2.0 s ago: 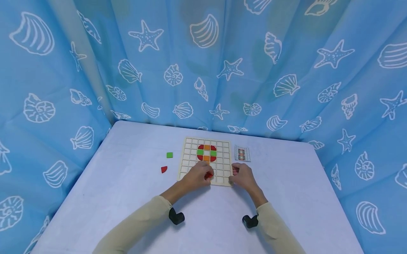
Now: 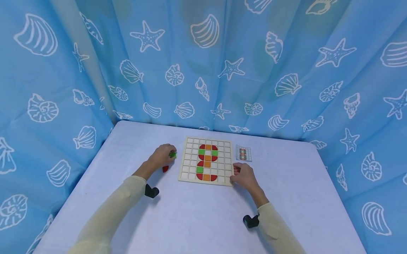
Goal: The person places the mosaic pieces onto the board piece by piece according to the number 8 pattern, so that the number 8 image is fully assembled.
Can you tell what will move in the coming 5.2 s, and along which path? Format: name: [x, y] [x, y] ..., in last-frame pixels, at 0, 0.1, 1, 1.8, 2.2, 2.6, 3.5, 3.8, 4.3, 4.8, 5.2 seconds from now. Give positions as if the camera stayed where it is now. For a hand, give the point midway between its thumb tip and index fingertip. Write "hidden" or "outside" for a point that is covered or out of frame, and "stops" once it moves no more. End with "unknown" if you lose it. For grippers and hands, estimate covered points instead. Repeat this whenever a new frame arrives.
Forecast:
green square mosaic piece: [172, 155] [173, 155] [211, 169] [214, 169] stops
red quarter-circle mosaic piece: [165, 169] [165, 169] [165, 169] [165, 169] [165, 169] [166, 168] [167, 166] [169, 164] [170, 165] [178, 159] [202, 159]
left hand: [180, 154] [180, 154] [217, 168] [220, 169] [219, 169] [196, 157] [174, 166] [178, 165] [178, 165] [185, 160] [207, 162]

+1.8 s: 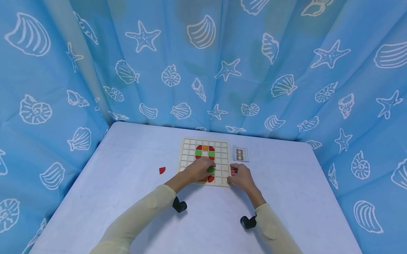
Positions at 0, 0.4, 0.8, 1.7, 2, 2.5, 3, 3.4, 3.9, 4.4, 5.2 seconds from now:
red quarter-circle mosaic piece: [162, 170] [162, 170] [163, 169] [164, 167] [166, 165] [166, 166] [175, 160] [199, 160] [211, 164] stops
left hand: [217, 170] [216, 169] [193, 157] [171, 167] [175, 166] [175, 166] [182, 161] [205, 162] [217, 167] stops

